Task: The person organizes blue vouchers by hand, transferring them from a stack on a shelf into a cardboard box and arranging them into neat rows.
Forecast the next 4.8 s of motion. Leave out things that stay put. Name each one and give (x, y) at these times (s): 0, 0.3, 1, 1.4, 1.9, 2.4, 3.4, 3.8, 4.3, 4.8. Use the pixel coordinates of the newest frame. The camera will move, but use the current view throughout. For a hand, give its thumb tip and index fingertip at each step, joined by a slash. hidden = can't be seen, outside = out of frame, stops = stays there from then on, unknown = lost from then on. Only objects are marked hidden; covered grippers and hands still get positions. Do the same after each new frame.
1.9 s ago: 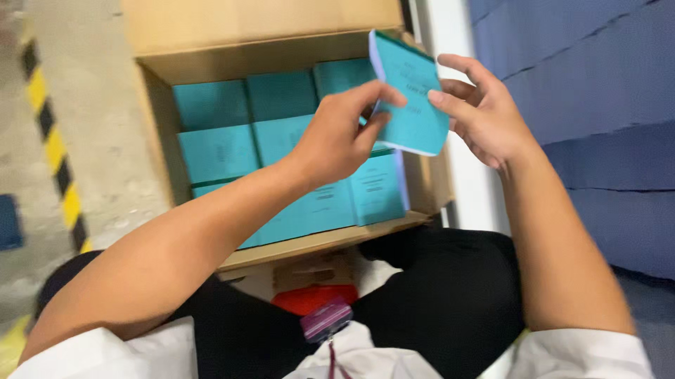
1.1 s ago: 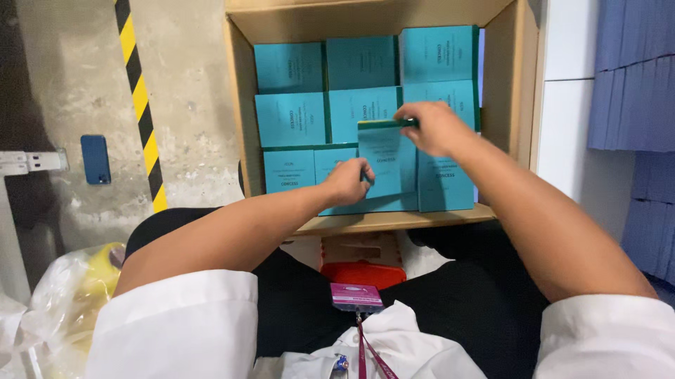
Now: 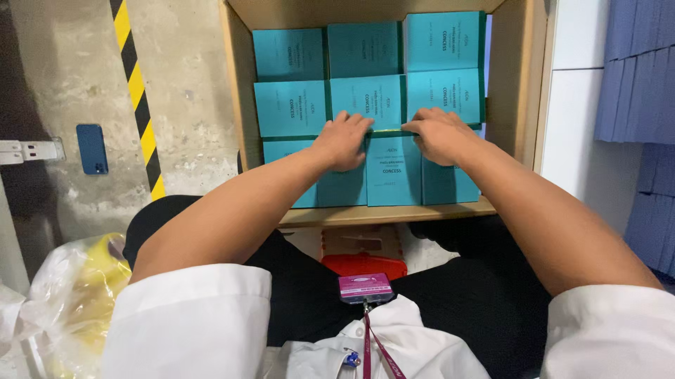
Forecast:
teal voucher booklet: (393, 168) (392, 168) (391, 183) stops
teal voucher booklet: hidden hidden hidden hidden outside outside outside outside (544, 51) (381, 143)
left hand: (360, 154)/(372, 119) (359, 171)/(375, 127) (359, 187)/(376, 125) (368, 181)/(386, 124) (469, 161)/(506, 115) outside outside outside (502, 75)/(522, 59) (355, 154)/(369, 144)
right hand: (420, 140)/(405, 129) (419, 143)/(411, 125) (432, 145)/(426, 122) (436, 149)/(429, 120) (536, 151)/(540, 105) outside outside outside (584, 67)/(590, 59) (384, 98)/(390, 71)

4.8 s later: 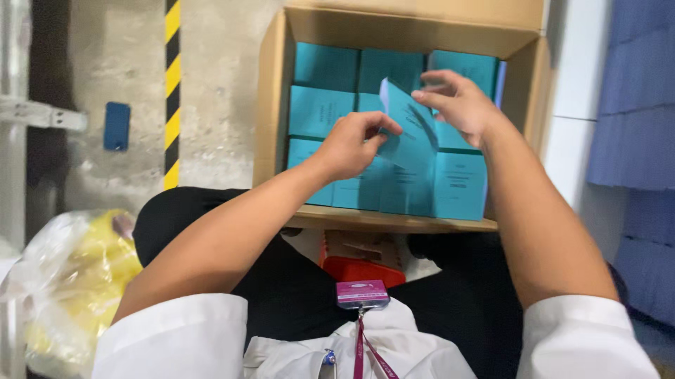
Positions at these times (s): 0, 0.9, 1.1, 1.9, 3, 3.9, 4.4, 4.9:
teal voucher booklet: (409, 132) (358, 163) (358, 169) (359, 170) (377, 171) stops
left hand: (385, 138)/(398, 132) (335, 189)/(344, 184) (341, 187)/(344, 184) (334, 137)/(334, 133) (453, 151)/(444, 142) outside outside outside
right hand: (416, 96)/(421, 76) (377, 147)/(370, 128) (376, 156)/(369, 134) (383, 159)/(376, 123) (564, 115)/(582, 72) outside outside outside

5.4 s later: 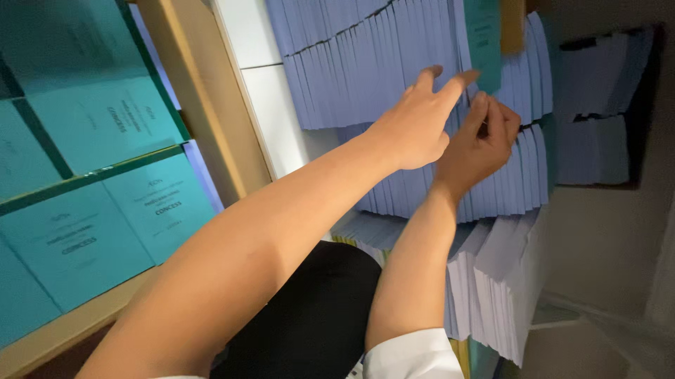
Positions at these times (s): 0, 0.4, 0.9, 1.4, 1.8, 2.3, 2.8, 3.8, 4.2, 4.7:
teal voucher booklet: (483, 42) (408, 62) (106, 192) outside outside outside outside outside outside outside
left hand: (435, 133)/(470, 73) (414, 110)/(426, 88) (86, 236)/(94, 219) outside outside outside outside outside outside outside
right hand: (482, 95)/(476, 92) (419, 134)/(426, 131) (201, 168)/(188, 113) outside outside outside outside (6, 238)/outside outside outside

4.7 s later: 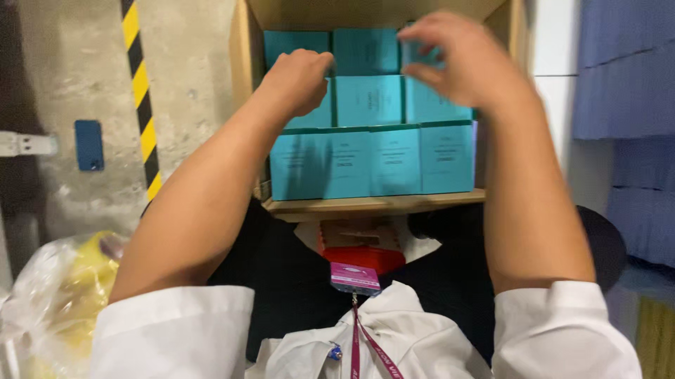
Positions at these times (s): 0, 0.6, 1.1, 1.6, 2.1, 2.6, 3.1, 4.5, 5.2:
teal voucher booklet: hidden hidden outside outside outside outside (618, 92) (439, 147) (442, 149)
left hand: (317, 80)/(322, 72) (420, 126)/(429, 116) outside/(673, 159) outside outside outside (588, 106)/(605, 100) (421, 176)/(420, 171) (420, 163)/(415, 156)
right hand: (408, 70)/(402, 36) (578, 116)/(592, 77) outside outside outside outside (643, 98)/(645, 84) (453, 147)/(455, 115) (451, 166)/(470, 113)

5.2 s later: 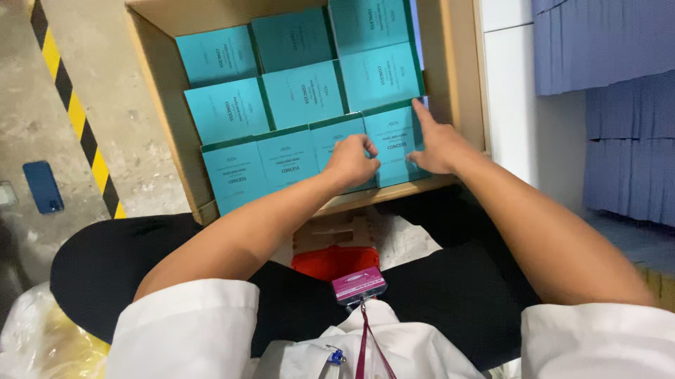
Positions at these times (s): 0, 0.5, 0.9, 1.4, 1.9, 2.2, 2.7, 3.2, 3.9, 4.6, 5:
teal voucher booklet: outside outside outside outside outside outside outside outside (370, 120) (354, 159) (356, 162)
left hand: (377, 161)/(371, 154) (416, 131)/(407, 128) (589, 113)/(587, 100) outside outside outside outside outside (345, 159)/(359, 153) (338, 186)/(345, 180) (344, 184)/(345, 180)
right hand: (410, 159)/(422, 96) (519, 102)/(527, 51) outside outside outside outside outside outside (405, 97)/(403, 45) (379, 125)/(370, 109) (387, 130)/(371, 116)

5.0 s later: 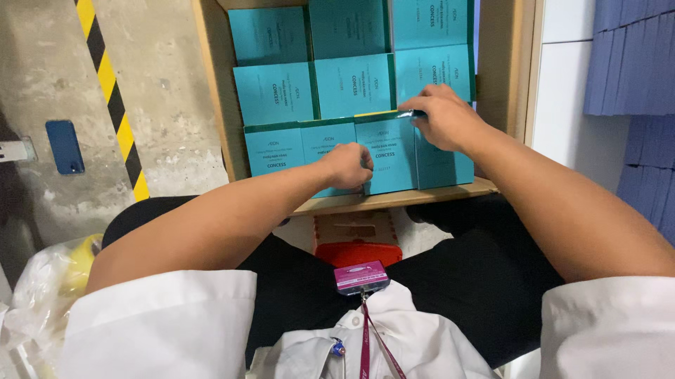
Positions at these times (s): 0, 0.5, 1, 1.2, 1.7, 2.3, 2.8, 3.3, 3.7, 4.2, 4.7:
teal voucher booklet: outside outside outside outside outside outside outside outside outside (559, 68) (379, 107)
left hand: (367, 176)/(368, 172) (364, 185)/(367, 168) (350, 153)/(362, 111) (353, 146)/(366, 110) (355, 152)/(383, 110) (650, 132)/outside outside outside outside (534, 81)/(560, 52) (347, 136)/(326, 55)
right hand: (418, 126)/(403, 110) (425, 132)/(404, 108) (436, 138)/(426, 101) (440, 134)/(424, 101) (446, 121)/(430, 81) outside outside outside outside (605, 72)/(611, 61) (419, 94)/(417, 49)

